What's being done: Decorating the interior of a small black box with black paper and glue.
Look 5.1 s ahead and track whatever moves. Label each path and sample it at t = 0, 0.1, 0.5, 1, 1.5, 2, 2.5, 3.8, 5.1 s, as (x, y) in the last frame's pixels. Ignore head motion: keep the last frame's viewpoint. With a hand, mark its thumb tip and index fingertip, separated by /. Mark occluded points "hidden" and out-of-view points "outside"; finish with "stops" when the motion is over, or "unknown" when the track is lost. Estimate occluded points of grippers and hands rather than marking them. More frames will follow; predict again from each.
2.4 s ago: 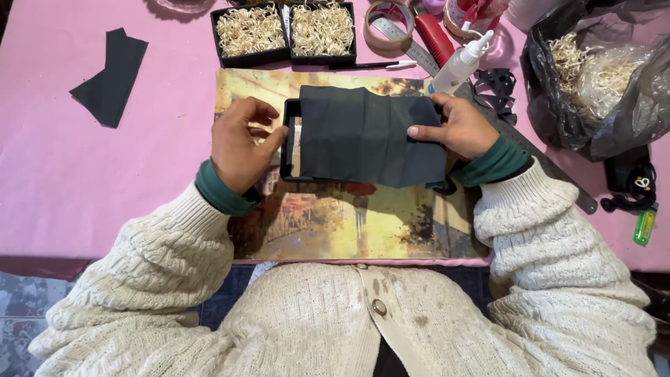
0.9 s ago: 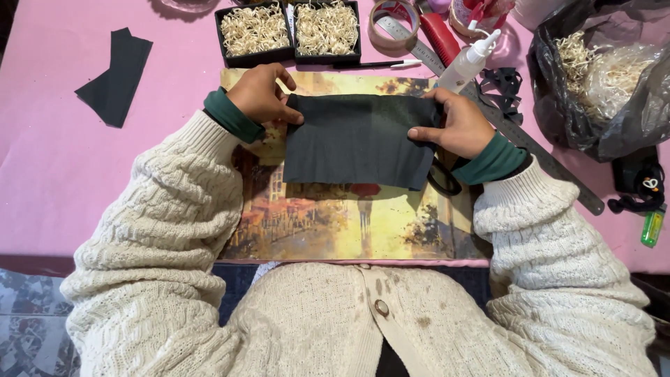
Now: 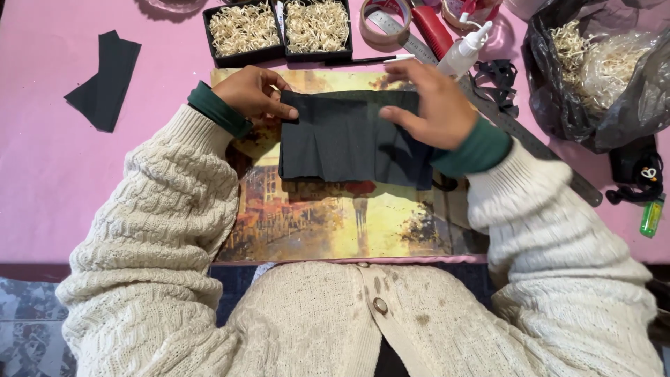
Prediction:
large black paper sheet: (354, 138) (354, 138) (350, 140) (354, 144) (362, 159) (361, 142) (337, 135) (339, 135) (346, 151)
black-handled scissors: (444, 180) (444, 180) (444, 180) (444, 180) (444, 180) (444, 180) (421, 158) (423, 199) (421, 196)
left hand: (293, 115)/(289, 100) (292, 115)/(288, 100) (292, 116)/(287, 99) (287, 113)/(282, 96) (350, 135)/(344, 128) (335, 120)/(330, 118) (338, 97)/(341, 91) (338, 96)/(345, 87) (350, 114)/(352, 113)
right hand: (386, 112)/(390, 71) (376, 110)/(378, 73) (375, 112)/(372, 87) (373, 109)/(372, 82) (369, 120)/(358, 72) (453, 33)/(459, 33) (449, 173)/(435, 143) (421, 241)/(412, 211) (415, 221)/(412, 213)

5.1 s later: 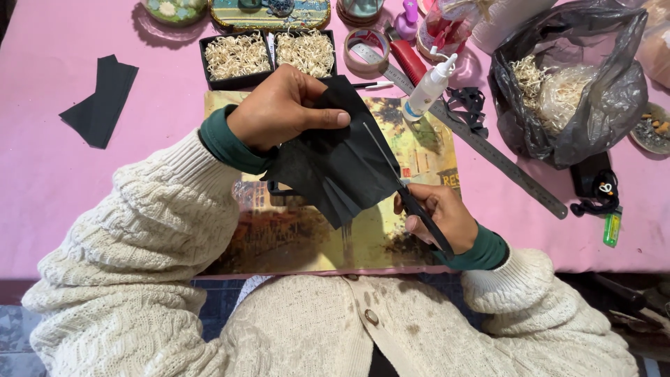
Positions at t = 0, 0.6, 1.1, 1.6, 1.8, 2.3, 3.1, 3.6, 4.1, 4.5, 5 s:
large black paper sheet: (337, 157) (344, 176) (344, 179) (341, 174) (338, 174) (338, 179) (344, 190) (343, 185) (344, 201) (346, 199) (349, 203)
black-handled scissors: (408, 197) (407, 191) (402, 190) (405, 190) (403, 206) (404, 196) (411, 196) (406, 196) (398, 193) (396, 190) (393, 190)
left hand: (341, 122)/(343, 122) (354, 136)/(349, 128) (360, 143)/(353, 137) (352, 141)/(346, 134) (348, 138)/(342, 133) (355, 146)/(350, 136) (347, 161)/(374, 123) (352, 159)/(364, 137) (364, 166)/(372, 144) (362, 168)/(372, 143) (362, 175)/(371, 150)
right hand: (403, 223)/(400, 217) (394, 212)/(392, 207) (392, 209)/(391, 202) (396, 212)/(397, 210) (408, 229)/(394, 232) (401, 217)/(390, 222) (411, 233)/(406, 222) (411, 228)/(407, 224) (401, 222)/(405, 224) (399, 222)/(412, 227) (395, 220)/(412, 224)

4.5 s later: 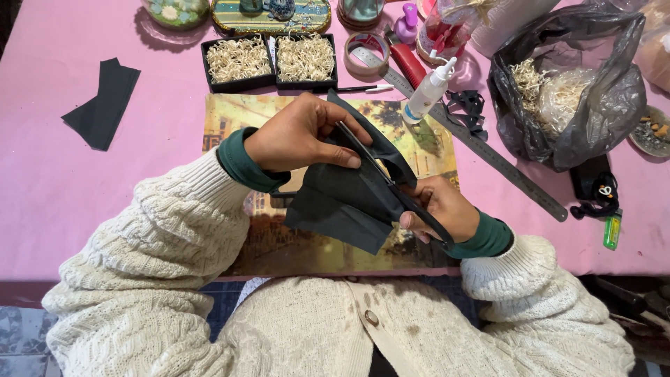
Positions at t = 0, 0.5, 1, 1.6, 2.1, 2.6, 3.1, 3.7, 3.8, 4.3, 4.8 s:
large black paper sheet: (345, 197) (349, 201) (352, 210) (152, 91) (133, 103) (133, 92) stops
square black paper piece: hidden hidden hidden hidden hidden (328, 131) (233, 131) (224, 121) stops
small black box with cardboard bottom: (287, 186) (287, 186) (287, 186) (287, 186) (287, 186) (287, 186) (287, 186) (287, 186) (315, 155) (337, 159) (463, 107)
black-handled scissors: (396, 188) (393, 188) (390, 186) (460, 178) (430, 155) (422, 157) stops
clear glue bottle with blue label: (428, 93) (428, 93) (428, 93) (428, 93) (428, 93) (428, 93) (428, 93) (440, 77) (432, 83) (434, 98) (374, 345)
left hand: (362, 166)/(371, 141) (361, 173)/(371, 148) (367, 179)/(376, 156) (141, 76)/(142, 34) (110, 88)/(106, 39) (312, 93)/(319, 66) (210, 92)/(211, 75) (283, 212)/(313, 117) (282, 206)/(318, 118) (297, 207)/(338, 118) (309, 196)/(335, 95)
right hand: (398, 220)/(411, 225) (395, 219)/(412, 222) (392, 215)/(401, 222) (454, 213)/(441, 192) (451, 176)/(453, 138) (372, 135)/(361, 87) (417, 94)/(482, 53) (427, 95)/(429, 76) (421, 101)/(420, 85) (422, 126)/(404, 115) (373, 342)/(334, 253)

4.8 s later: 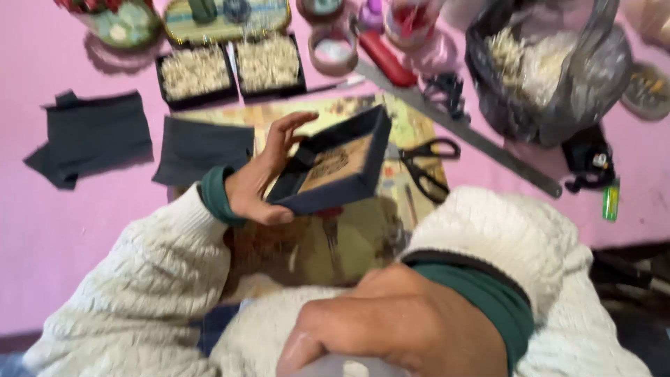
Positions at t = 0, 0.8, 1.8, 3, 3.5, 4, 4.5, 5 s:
small black box with cardboard bottom: (333, 162) (273, 180) (284, 169) (306, 160) (305, 179) (304, 162) stops
clear glue bottle with blue label: (351, 368) (353, 115) (376, 120) (406, 80) (361, 150) (361, 141) (343, 130) (336, 130)
left hand: (291, 214)/(306, 111) (237, 153)/(257, 90) (278, 130)/(335, 128) (291, 127)/(333, 122) (290, 138)/(335, 128) (294, 133)/(330, 126) (293, 136)/(327, 125) (297, 138)/(334, 128)
right hand: (342, 368)/(298, 281) (360, 125)/(358, 114) (373, 151)/(389, 115) (439, 84)/(437, 9) (390, 170)/(393, 98) (368, 173)/(390, 123) (362, 173)/(382, 108) (359, 176)/(392, 102)

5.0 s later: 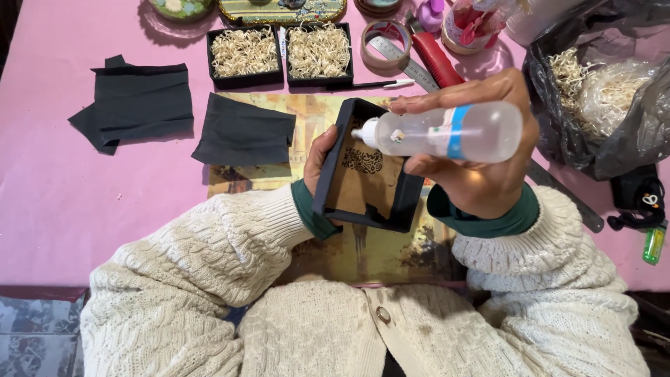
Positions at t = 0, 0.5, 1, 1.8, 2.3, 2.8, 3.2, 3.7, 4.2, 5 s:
small black box with cardboard bottom: (370, 165) (372, 168) (369, 165) (374, 169) (373, 173) (373, 169) (375, 146) (370, 134) (367, 123) (365, 123)
clear glue bottle with blue label: (442, 133) (441, 145) (464, 115) (449, 116) (441, 135) (428, 155) (420, 164) (422, 147) (421, 150) (420, 172)
left hand: (334, 131)/(374, 124) (338, 134)/(371, 127) (334, 130)/(376, 125) (336, 133)/(378, 125) (338, 139)/(369, 129) (334, 134)/(358, 129) (335, 114)/(369, 110) (328, 104)/(358, 99) (315, 99)/(367, 78) (316, 100)/(383, 67)
right hand: (407, 178)/(453, 104) (408, 170)/(455, 123) (459, 146)/(465, 69) (426, 148)/(464, 89) (412, 162)/(448, 108) (402, 188)/(428, 131) (400, 190)/(421, 136) (399, 185)/(424, 126) (395, 189)/(420, 128) (390, 207)/(410, 152)

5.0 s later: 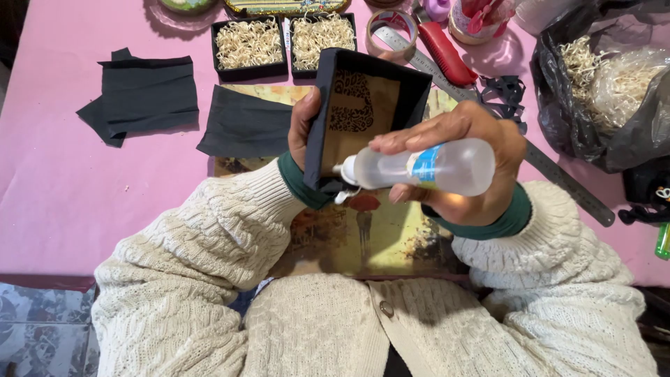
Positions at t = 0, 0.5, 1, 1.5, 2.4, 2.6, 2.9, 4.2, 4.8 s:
small black box with cardboard bottom: (366, 118) (365, 115) (355, 114) (355, 117) (347, 111) (350, 115) (354, 121) stops
clear glue bottle with blue label: (421, 168) (412, 170) (440, 154) (456, 139) (454, 121) (461, 104) (481, 82) (472, 90) (464, 98)
left hand: (316, 96)/(384, 62) (313, 94)/(374, 63) (296, 88)/(356, 51) (296, 93)/(362, 51) (295, 86)/(353, 50) (303, 91)/(368, 56) (310, 97)/(360, 73) (307, 94)/(358, 81) (304, 93)/(350, 79)
right hand: (390, 203)/(411, 147) (385, 205)/(405, 149) (411, 193)/(432, 134) (424, 180)/(455, 120) (413, 156)/(447, 108) (422, 133)/(467, 86) (445, 107)/(502, 65) (419, 106)/(474, 70) (422, 117)/(473, 79)

